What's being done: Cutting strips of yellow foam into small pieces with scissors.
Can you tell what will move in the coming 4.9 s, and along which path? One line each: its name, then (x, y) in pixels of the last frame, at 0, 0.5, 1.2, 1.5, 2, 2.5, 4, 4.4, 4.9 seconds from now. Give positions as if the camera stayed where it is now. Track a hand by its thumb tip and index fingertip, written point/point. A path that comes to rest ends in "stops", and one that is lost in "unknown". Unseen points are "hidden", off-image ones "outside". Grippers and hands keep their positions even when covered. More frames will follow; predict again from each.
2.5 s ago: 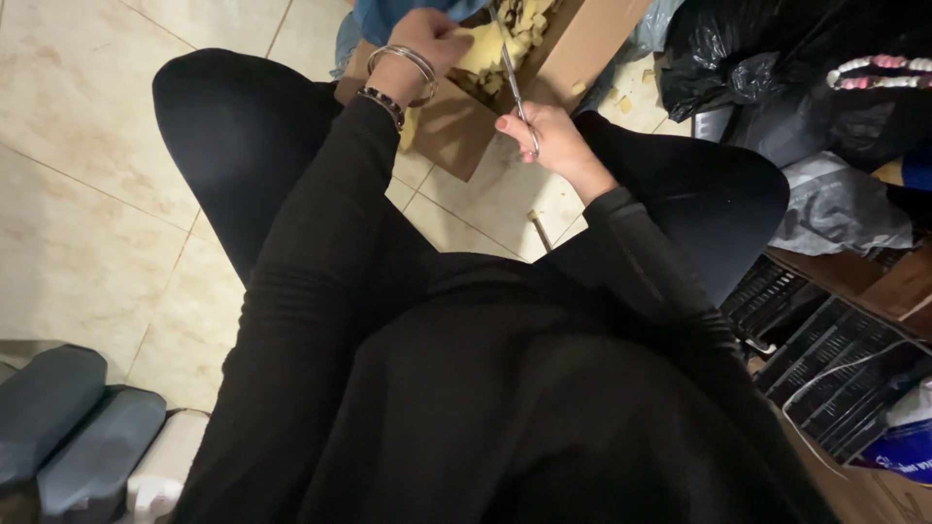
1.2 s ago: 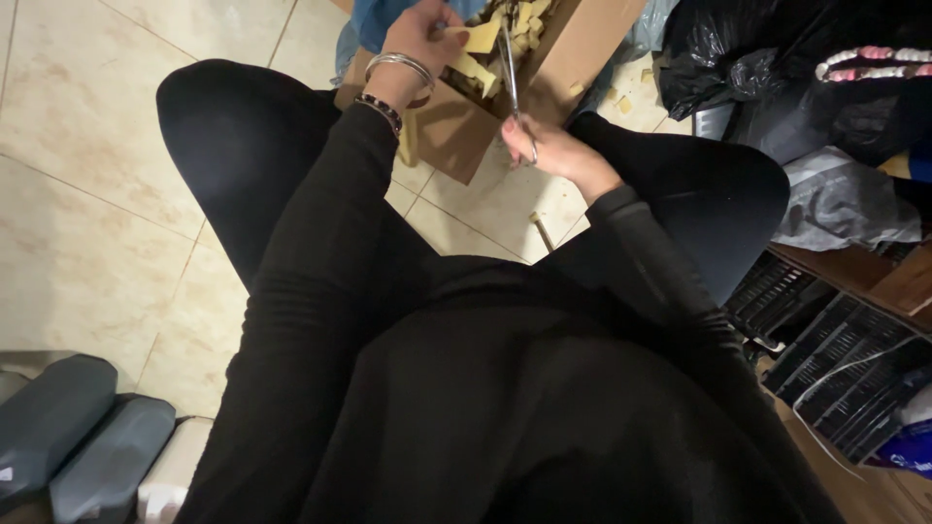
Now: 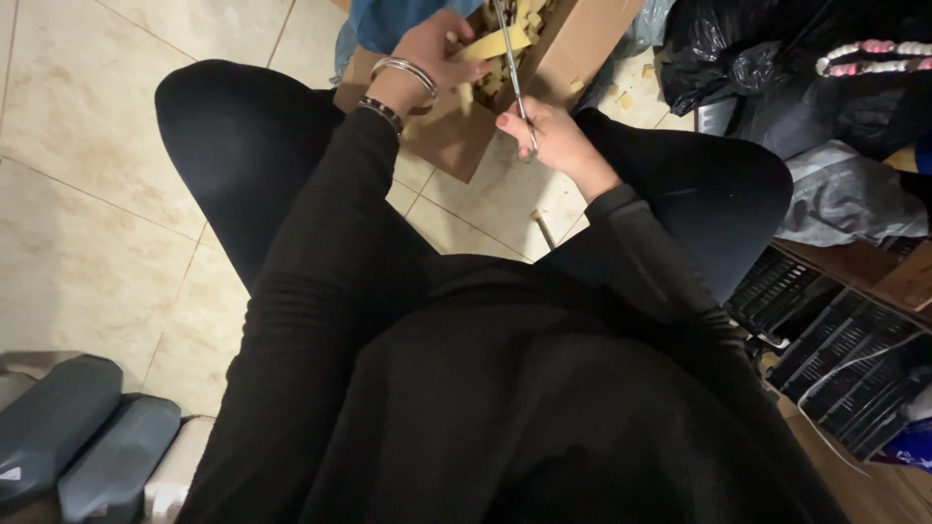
metal scissors: (517, 87) (510, 96) (523, 81) (508, 87) (508, 86) (513, 82) (536, 61) (523, 79) (516, 84)
yellow foam strip: (481, 49) (472, 38) (479, 35) (467, 32) (468, 44) (457, 71) (480, 32) (474, 35) (433, 50)
left hand: (484, 67)/(463, 38) (481, 55)/(463, 61) (466, 42)/(451, 42) (456, 40)/(442, 32) (464, 46)/(452, 39) (468, 33)/(448, 43) (461, 69)/(458, 38) (483, 82)/(465, 18) (400, 60)/(390, 42)
right hand: (497, 121)/(509, 124) (499, 129)/(508, 135) (509, 110)/(525, 130) (501, 130)/(502, 136) (496, 126)/(507, 139) (495, 119)/(508, 133) (522, 102)/(521, 123) (517, 125)/(519, 139) (504, 117)/(524, 139)

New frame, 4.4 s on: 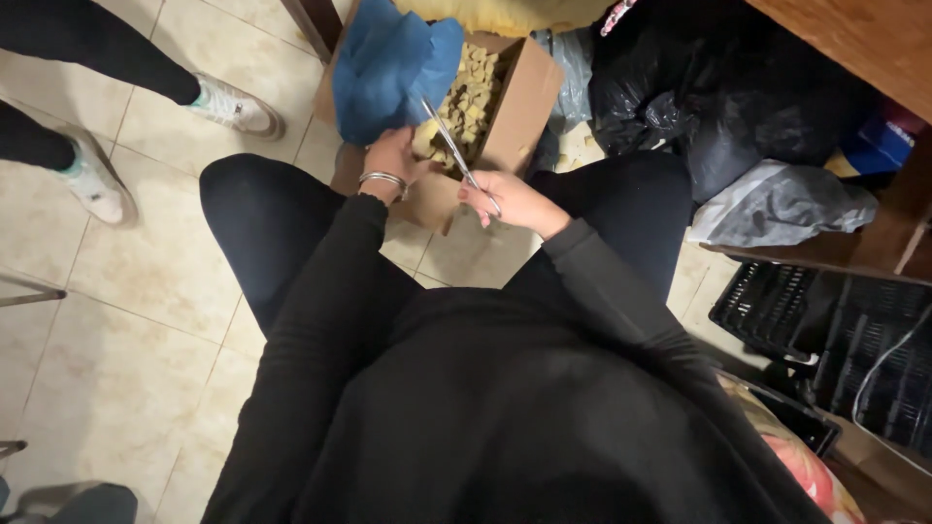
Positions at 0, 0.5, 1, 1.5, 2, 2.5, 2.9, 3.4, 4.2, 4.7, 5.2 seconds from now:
metal scissors: (459, 157) (461, 165) (463, 173) (462, 172) (459, 171) (458, 175) (457, 181) (453, 179) (448, 186) stops
yellow foam strip: (424, 138) (393, 154) (400, 136) (409, 155) (415, 155) (413, 155) (413, 158) (414, 160) (422, 168) stops
left hand: (437, 170)/(415, 128) (368, 166)/(358, 155) (369, 154)/(364, 148) (384, 161)/(381, 159) (391, 162)/(387, 160) (394, 164)/(392, 161) (393, 163)/(391, 159) (399, 162)/(396, 159) (415, 164)/(410, 162) (426, 164)/(419, 163) (420, 168)/(404, 153)
right hand: (461, 191)/(468, 203) (456, 191)/(478, 206) (460, 200)/(469, 211) (455, 196)/(467, 206) (451, 200)/(461, 206) (453, 207)/(460, 213) (453, 207)/(463, 214) (450, 208)/(463, 216) (443, 216)/(452, 218) (447, 222)/(457, 223) (445, 226)/(460, 224)

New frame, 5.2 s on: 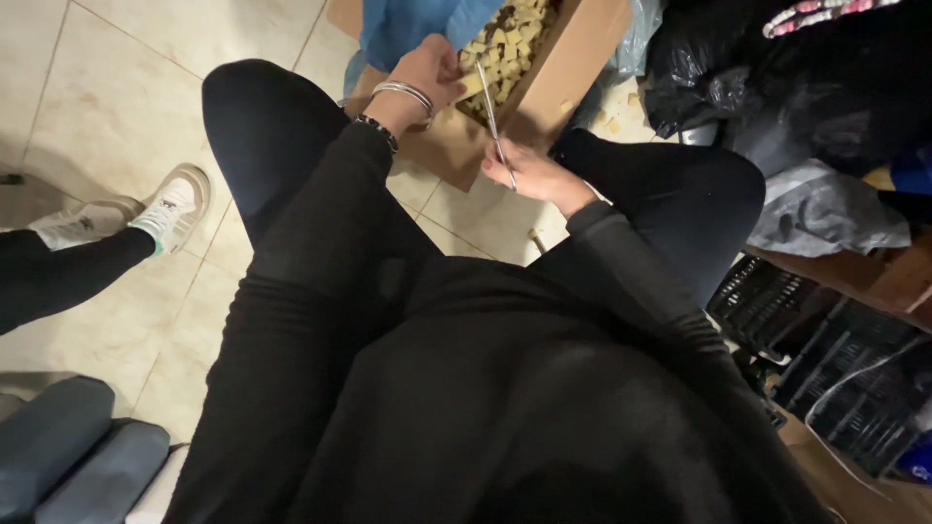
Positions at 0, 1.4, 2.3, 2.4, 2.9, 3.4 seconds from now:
metal scissors: (494, 124) (493, 115) (505, 112) (505, 110) stops
yellow foam strip: (467, 86) (466, 94) (467, 44) (471, 46) (472, 75) (475, 69)
left hand: (462, 88)/(448, 66) (474, 80)/(473, 72) (451, 73)/(437, 30) (452, 75)/(447, 42) (455, 76)/(459, 60) (460, 72)/(459, 61)
right hand: (481, 164)/(495, 164) (485, 155)/(484, 157) (497, 143)/(499, 157) (496, 145)/(497, 157) (487, 142)/(496, 150) (486, 142)/(496, 151)

